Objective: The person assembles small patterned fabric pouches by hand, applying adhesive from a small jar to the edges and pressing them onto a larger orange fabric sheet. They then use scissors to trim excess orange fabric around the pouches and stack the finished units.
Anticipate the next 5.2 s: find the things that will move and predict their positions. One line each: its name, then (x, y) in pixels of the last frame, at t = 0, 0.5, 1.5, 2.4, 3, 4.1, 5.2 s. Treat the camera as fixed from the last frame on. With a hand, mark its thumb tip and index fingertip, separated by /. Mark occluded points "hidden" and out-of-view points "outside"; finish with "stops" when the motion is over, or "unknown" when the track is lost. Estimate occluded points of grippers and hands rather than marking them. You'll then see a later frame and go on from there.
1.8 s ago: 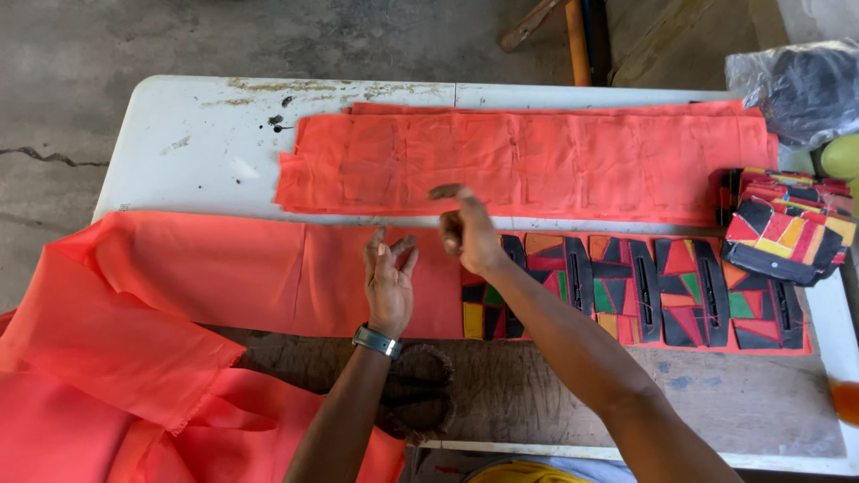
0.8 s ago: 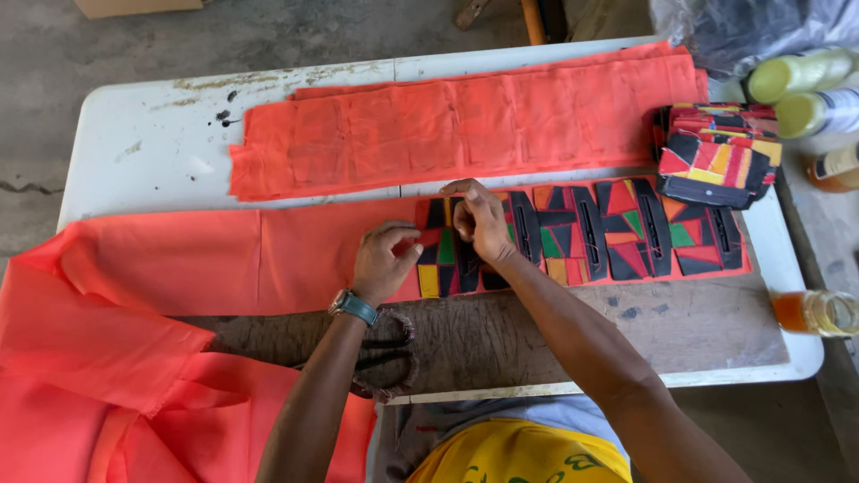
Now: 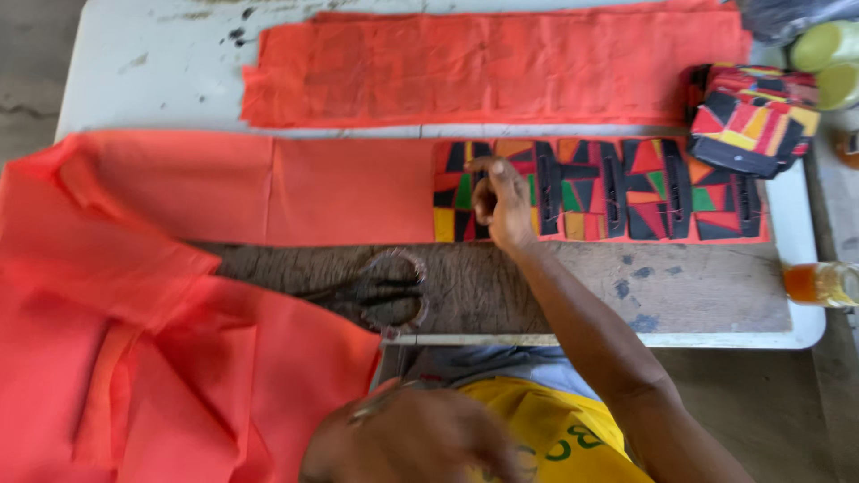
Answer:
patchwork pouch panel with yellow and pink stripes: (752, 134) (752, 134) (752, 134) (752, 134) (767, 100) (777, 254) (730, 263)
left hand: (469, 427)/(488, 403) (389, 228)/(377, 203) (392, 233)/(382, 198) (677, 141)/(692, 80) (705, 110)/(739, 66) (749, 248)/(743, 221) (703, 305)/(742, 274)
right hand: (502, 167)/(475, 171) (438, 169)/(411, 174) (509, 110)/(487, 105) (667, 292)/(693, 265) outside/(845, 245) outside (761, 340)/(806, 314)

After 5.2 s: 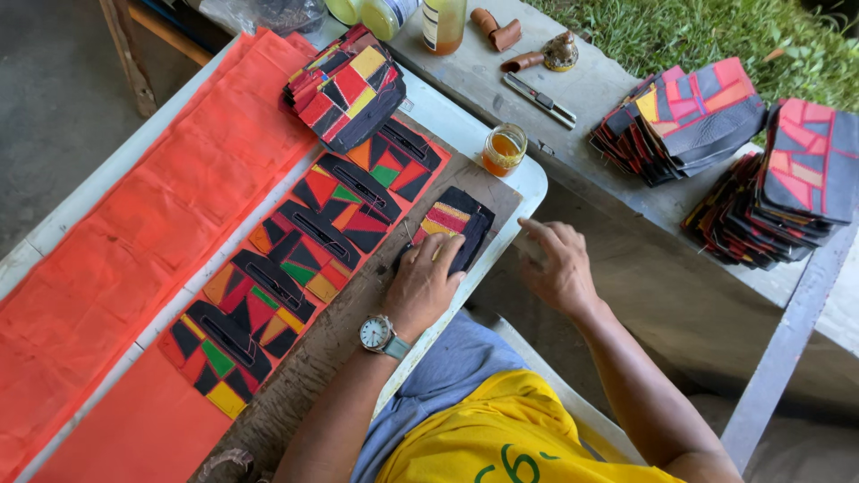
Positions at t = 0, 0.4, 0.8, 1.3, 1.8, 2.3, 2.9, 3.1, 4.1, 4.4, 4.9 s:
patchwork pouch panel with yellow and pink stripes: (448, 233) (454, 233) (456, 248) (488, 245) (467, 236) (466, 238) (464, 228) (463, 230) (465, 235) (464, 234) (448, 244)
left hand: (465, 275)/(460, 235) (466, 277)/(460, 243) (460, 269)/(442, 232) (474, 255)/(458, 214) (457, 258)/(464, 216) (457, 255)/(464, 214) (455, 247)/(460, 208) (456, 248)/(459, 209) (454, 252)/(460, 212) (456, 254)/(461, 214) (454, 256)/(446, 220)
right hand: (523, 256)/(519, 220) (519, 260)/(495, 232) (559, 194)/(533, 167) (550, 162)/(515, 139) (543, 289)/(516, 216) (530, 290)/(504, 229) (536, 168)/(502, 148) (542, 166)/(501, 147) (506, 322)/(489, 243) (504, 329)/(473, 274) (520, 226)/(526, 209)

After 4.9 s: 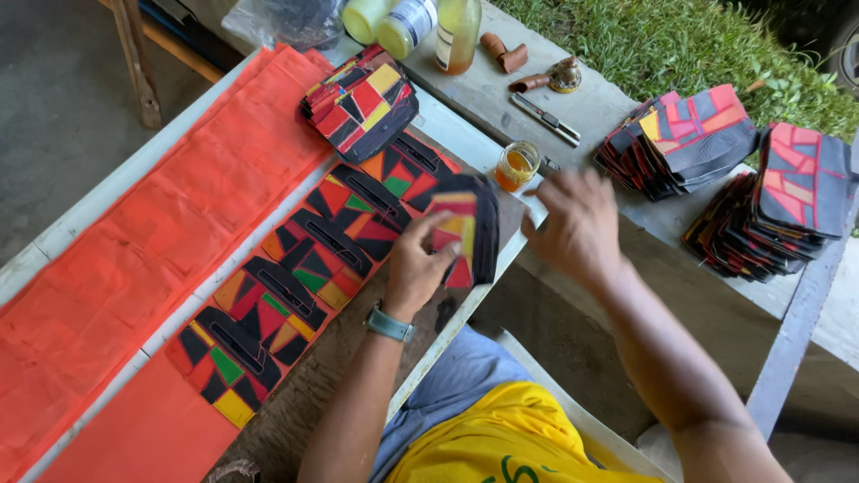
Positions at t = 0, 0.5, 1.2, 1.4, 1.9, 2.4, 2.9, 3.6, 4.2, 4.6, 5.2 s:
patchwork pouch panel with yellow and pink stripes: (459, 232) (452, 217) (447, 217) (448, 219) (450, 211) (474, 220) (469, 222) (472, 220) (474, 217) (473, 217) (478, 224)
left hand: (464, 245)/(455, 210) (462, 249)/(473, 222) (458, 258)/(465, 229) (458, 257)/(463, 228) (457, 247)/(465, 224) (470, 243)/(471, 212) (462, 244)/(468, 206) (465, 244)/(469, 203) (460, 242)/(472, 201) (460, 242)/(469, 202) (469, 236)/(461, 188)
right hand: (528, 215)/(534, 198) (530, 172)/(524, 154) (525, 275)/(497, 220) (513, 294)/(490, 234) (514, 280)/(495, 249) (518, 179)/(513, 148) (565, 260)/(540, 176) (518, 274)/(505, 231) (532, 165)/(532, 144) (528, 282)/(501, 210) (505, 322)/(474, 259)

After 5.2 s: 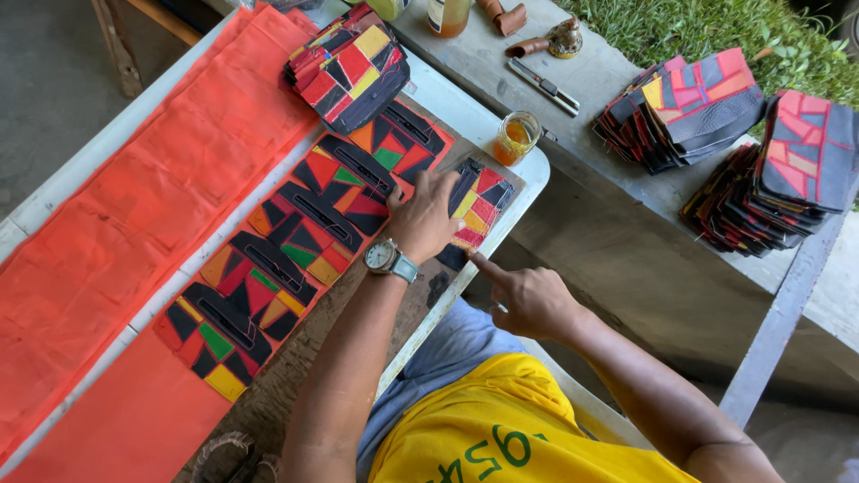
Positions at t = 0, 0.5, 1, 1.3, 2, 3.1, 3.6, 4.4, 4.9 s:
patchwork pouch panel with yellow and pink stripes: (472, 211) (463, 212) (447, 187) (446, 184) (447, 188) (303, 165) (112, 382) (176, 397) (198, 396)
left hand: (463, 223)/(454, 173) (455, 203)/(444, 170) (443, 187)/(427, 170) (435, 186)/(414, 175) (435, 188)/(416, 180) (266, 298)/(282, 261) (81, 424)/(34, 434) (139, 409)/(111, 413) (145, 413)/(59, 440)
right hand: (500, 310)/(468, 247) (523, 179)/(527, 143) (514, 159)/(512, 118) (540, 241)/(519, 185) (509, 270)/(483, 213) (340, 183)/(361, 107) (239, 295)/(225, 225) (254, 278)/(236, 228) (255, 277)/(238, 229)

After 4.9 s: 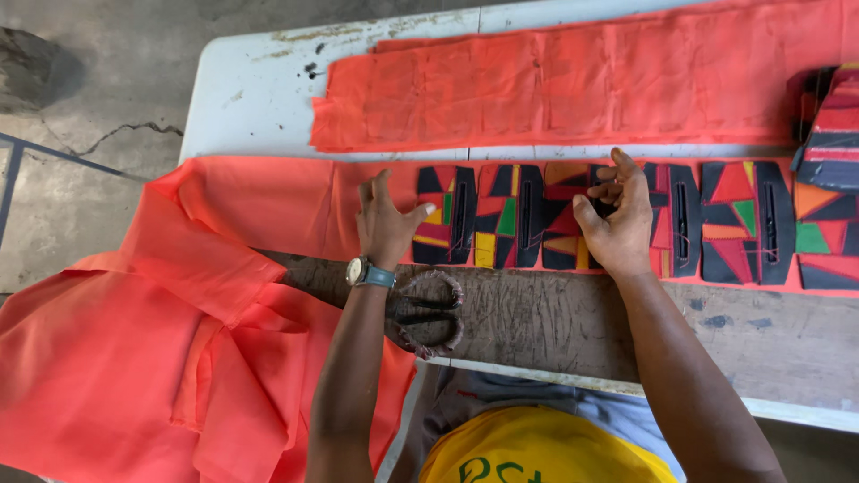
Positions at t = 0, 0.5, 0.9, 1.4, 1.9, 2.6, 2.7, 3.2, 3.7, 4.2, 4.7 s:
left hand: (427, 207)/(386, 172) (472, 317)/(456, 269) (453, 318)/(442, 285) (447, 318)/(439, 289) (446, 319)/(438, 289) (389, 314)/(408, 309) (387, 321)/(405, 316) (439, 328)/(424, 310) (423, 308)/(417, 298) (426, 316)/(420, 304) (422, 317)/(415, 303)
right hand: (580, 201)/(619, 155) (560, 186)/(560, 147) (450, 140)/(430, 133) (417, 107)/(402, 133) (386, 147)/(374, 162) (403, 238)/(393, 236) (419, 241)/(408, 239) (467, 232)/(456, 214) (400, 233)/(385, 233) (399, 165)/(378, 173) (444, 105)/(428, 113)

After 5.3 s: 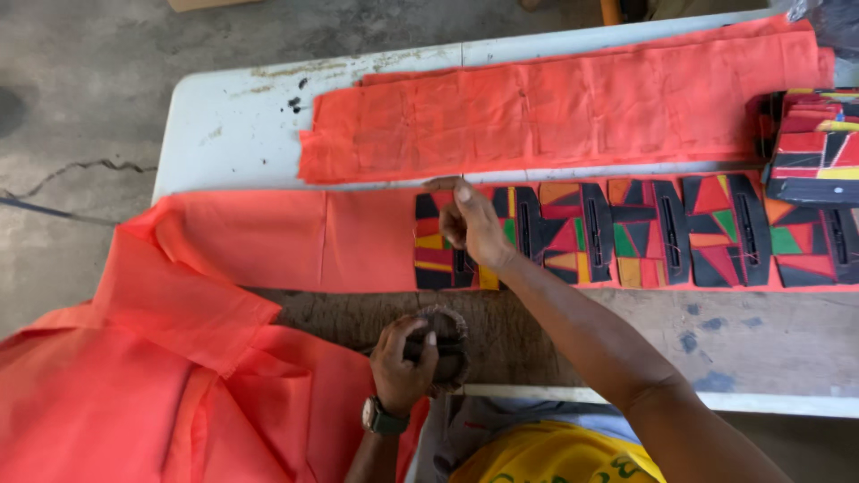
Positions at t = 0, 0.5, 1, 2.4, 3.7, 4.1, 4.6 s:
patchwork pouch panel with red and yellow blocks: (821, 162) (821, 162) (821, 162) (821, 162) (799, 126) (787, 116) (832, 101)
left hand: (430, 332)/(420, 317) (429, 333)/(420, 321) (428, 330)/(420, 316) (525, 329)/(521, 316) (822, 166)/(850, 87) (809, 136)/(818, 104) outside
right hand: (464, 192)/(430, 192) (444, 250)/(423, 229) (413, 247)/(391, 231) (512, 188)/(498, 166) outside outside outside

